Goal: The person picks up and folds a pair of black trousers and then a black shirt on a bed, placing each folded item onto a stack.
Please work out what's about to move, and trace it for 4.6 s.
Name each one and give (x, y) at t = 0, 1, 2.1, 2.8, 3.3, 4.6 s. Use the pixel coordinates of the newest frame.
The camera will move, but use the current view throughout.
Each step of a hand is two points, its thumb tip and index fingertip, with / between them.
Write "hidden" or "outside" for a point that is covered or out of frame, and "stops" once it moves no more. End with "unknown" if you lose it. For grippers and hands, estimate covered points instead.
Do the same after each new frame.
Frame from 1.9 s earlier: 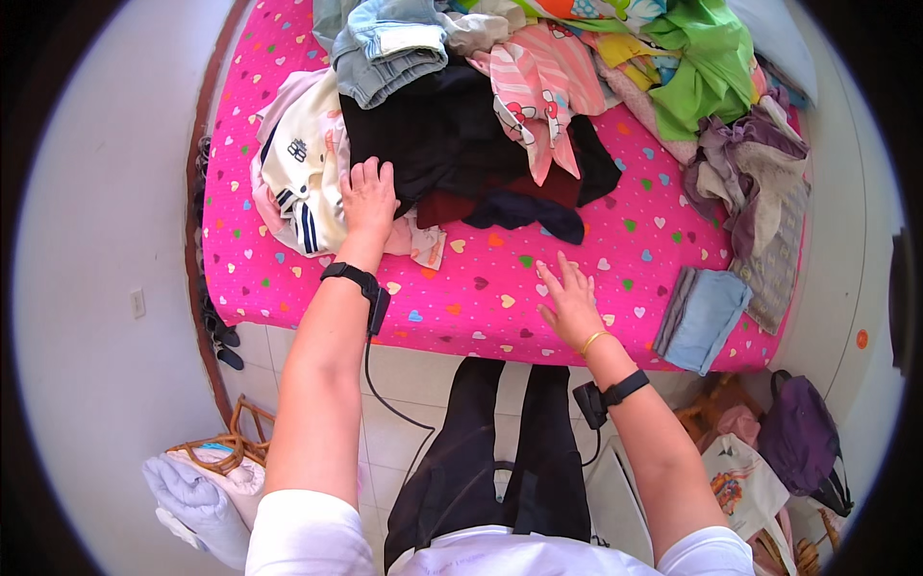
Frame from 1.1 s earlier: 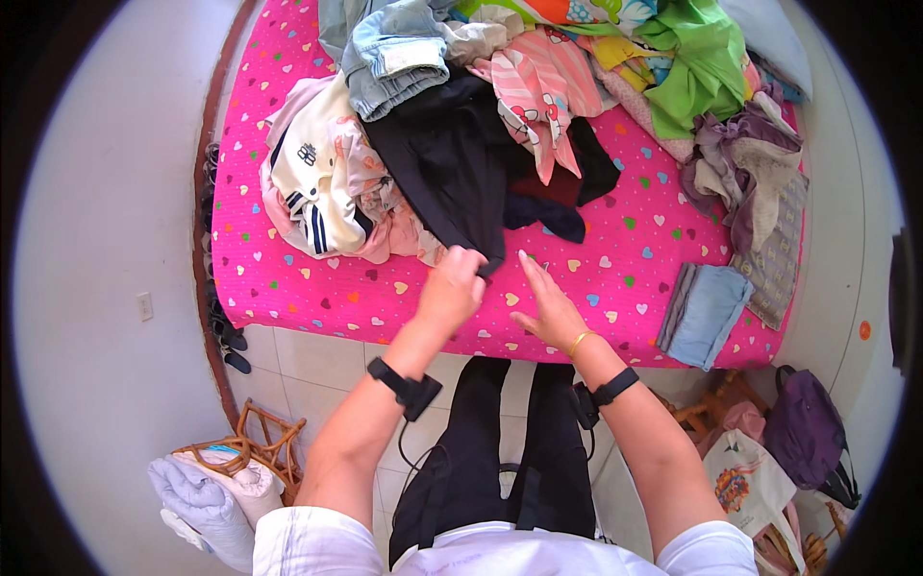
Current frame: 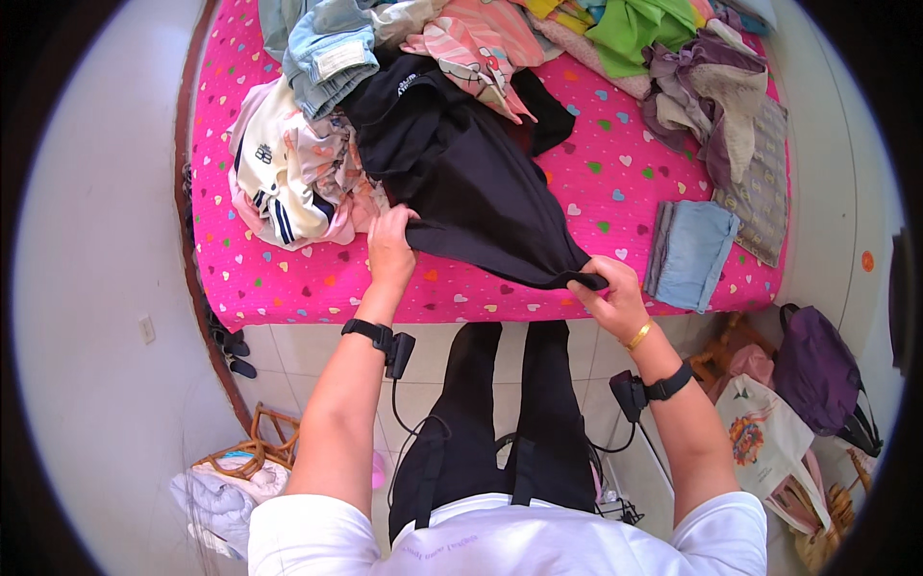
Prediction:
black trousers: (483, 202) (568, 238) (571, 213) (593, 229) (568, 247) (525, 244)
left hand: (408, 233)/(415, 217) (582, 337)/(582, 325) (658, 310)/(660, 287) (496, 237)/(502, 231) (417, 295)/(415, 300) (434, 232)/(433, 211)
right hand: (569, 283)/(586, 279) (701, 266)/(697, 267) (624, 302)/(641, 270) (685, 300)/(678, 303) (666, 304)/(661, 301) (607, 263)/(617, 253)

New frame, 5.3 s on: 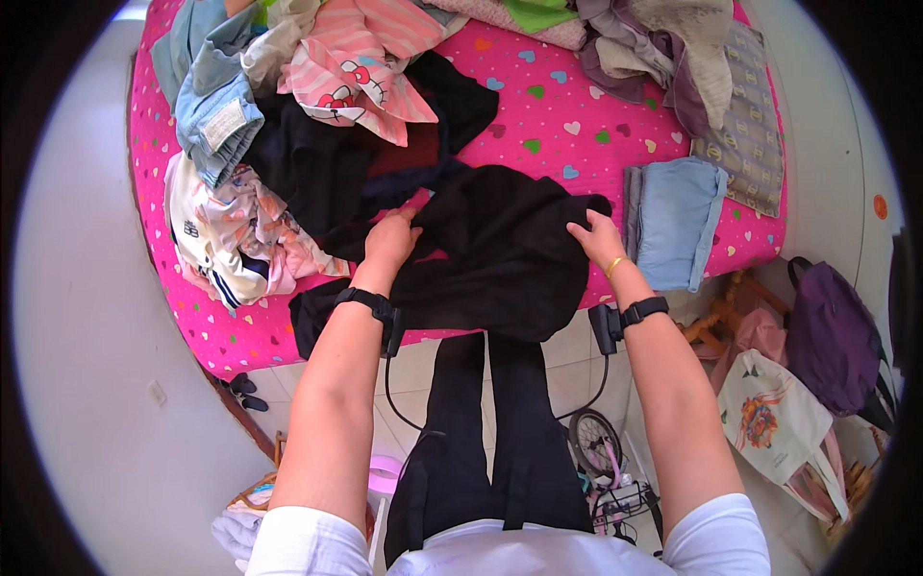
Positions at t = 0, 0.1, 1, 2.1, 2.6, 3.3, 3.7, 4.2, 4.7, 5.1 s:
black trousers: (483, 252) (488, 253) (473, 196) (469, 213) (468, 212) (469, 197) (477, 197) (462, 196) (460, 225) (476, 255)
left hand: (413, 232)/(412, 212) (409, 231)/(409, 218) (396, 271)/(394, 262) (359, 324)/(354, 308) (382, 302)/(384, 283) (472, 219)/(442, 217) (460, 212)/(448, 219) (436, 189)/(442, 182) (467, 300)/(458, 291) (469, 326)/(457, 323)
right hand: (566, 225)/(574, 217) (580, 229)/(581, 223) (590, 253)/(595, 213) (604, 285)/(617, 246) (594, 263)/(606, 234) (591, 195)/(595, 192) (585, 198)/(582, 199) (624, 167)/(611, 159) (602, 263)/(601, 254) (592, 282)/(591, 281)

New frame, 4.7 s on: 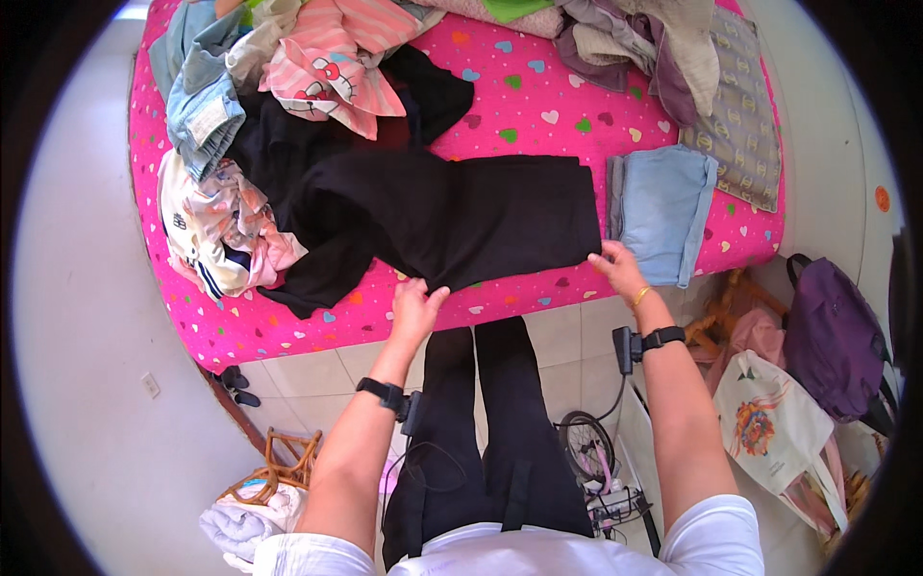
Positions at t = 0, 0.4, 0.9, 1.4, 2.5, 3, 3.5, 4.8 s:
black trousers: (440, 216) (458, 247) (457, 256) (453, 262) (451, 256) (447, 254) (434, 258) (393, 264)
left hand: (446, 293)/(437, 283) (449, 320)/(438, 317) (397, 257)/(403, 231) (317, 262)/(312, 250) (351, 271)/(334, 258) (408, 310)/(404, 286) (319, 313)/(314, 299) (305, 336)/(305, 326)
right hand: (588, 257)/(588, 248) (580, 277)/(580, 277) (578, 253)/(593, 242) (585, 223)/(587, 213) (577, 256)/(588, 210) (546, 275)/(540, 234) (508, 286)/(496, 261) (423, 304)/(414, 273)

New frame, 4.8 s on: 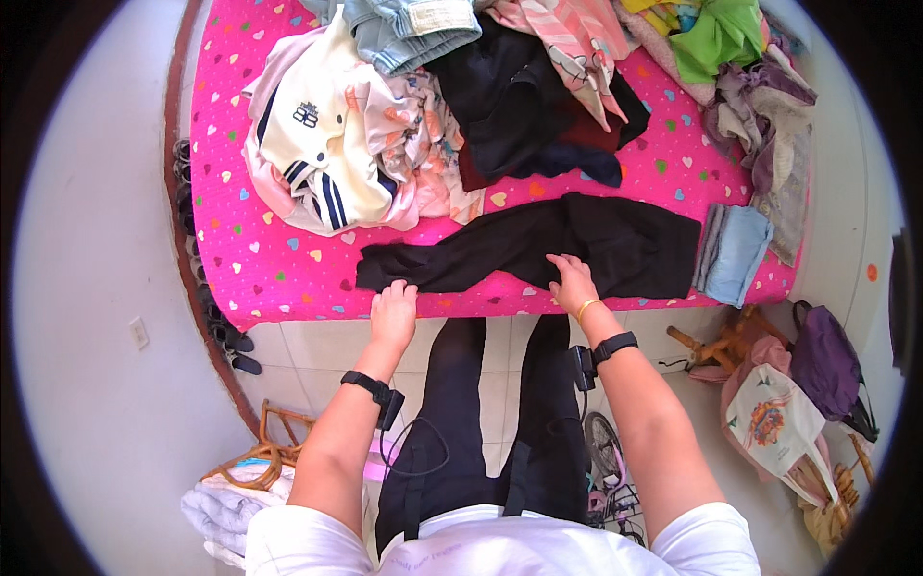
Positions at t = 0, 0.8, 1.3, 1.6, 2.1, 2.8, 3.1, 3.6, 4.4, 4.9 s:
black trousers: (541, 242) (532, 243) (513, 236) (515, 236) (511, 256) (509, 251) (510, 250) (513, 252) (528, 253) (549, 248)
left hand: (413, 299)/(413, 288) (385, 272)/(388, 263) (359, 263)/(344, 245) (368, 232)/(351, 228) (349, 294)/(340, 288) (387, 296)/(368, 286) (387, 305)/(380, 299) (366, 281)/(339, 280) (373, 281)/(366, 274) (528, 286)/(534, 277)
right hand: (555, 286)/(551, 256) (534, 299)/(525, 271) (539, 281)/(530, 263) (541, 278)/(535, 261) (544, 296)/(538, 290) unknown

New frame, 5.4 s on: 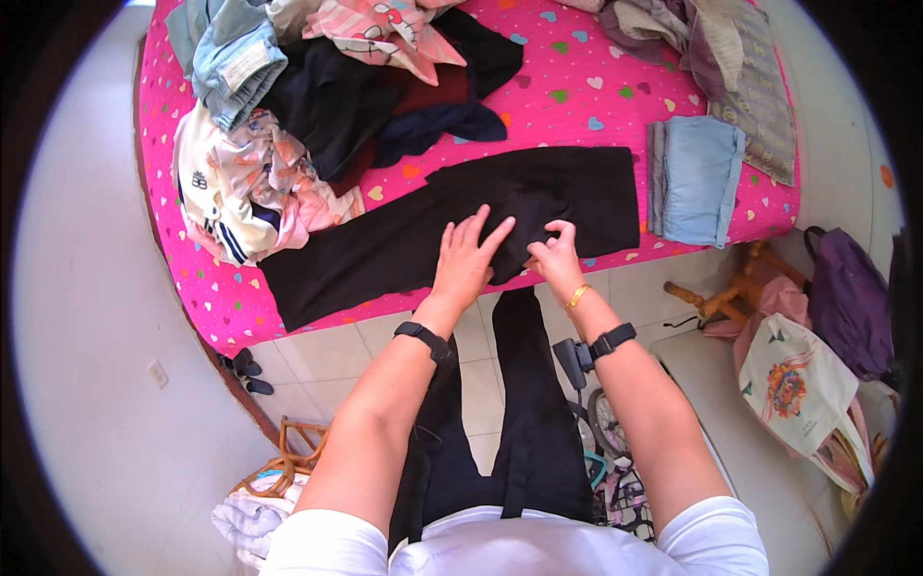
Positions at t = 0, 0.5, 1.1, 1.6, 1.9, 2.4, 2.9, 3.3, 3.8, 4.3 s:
black trousers: (469, 204) (457, 226) (415, 242) (411, 243) (406, 243) (410, 246) (400, 251) (421, 243) (438, 235) (469, 222)
left hand: (485, 262)/(512, 221) (429, 276)/(416, 255) (279, 297)/(273, 291) (293, 305)/(281, 301) (304, 311)/(302, 301) (307, 327)/(307, 321) (283, 270)/(283, 254) (277, 265)/(280, 259) (358, 281)/(357, 277) (474, 272)/(475, 260)
right hand: (530, 245)/(546, 227) (538, 232)/(545, 206) (504, 279)/(493, 239) (501, 275)/(492, 238) (490, 272)/(477, 250) (490, 278)/(479, 263) (490, 280)/(479, 267) (489, 279)/(479, 258) (524, 279)/(519, 274) (582, 250)/(599, 249)

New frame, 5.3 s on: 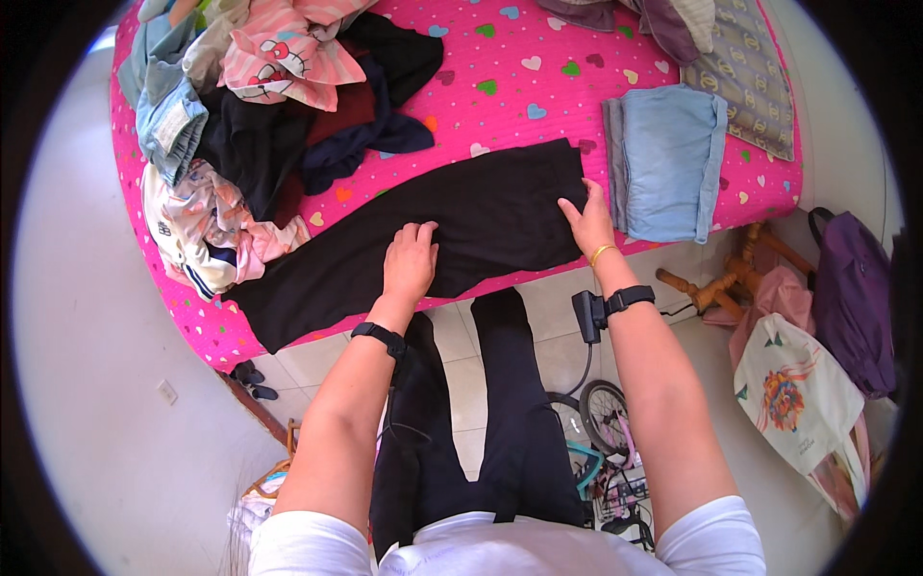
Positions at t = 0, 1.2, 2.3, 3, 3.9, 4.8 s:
black trousers: (447, 228) (441, 232) (382, 259) (356, 269) (334, 276) (436, 244)
left hand: (434, 247)/(433, 226) (439, 264)/(434, 225) (327, 267)/(315, 242) (276, 301)/(251, 304) (251, 322)/(242, 317) (483, 320)/(466, 254)
right hand: (562, 202)/(585, 178) (525, 238)/(516, 196) (466, 188)/(464, 167) (379, 282)/(361, 242) (358, 313)/(344, 270) (470, 254)/(468, 229)

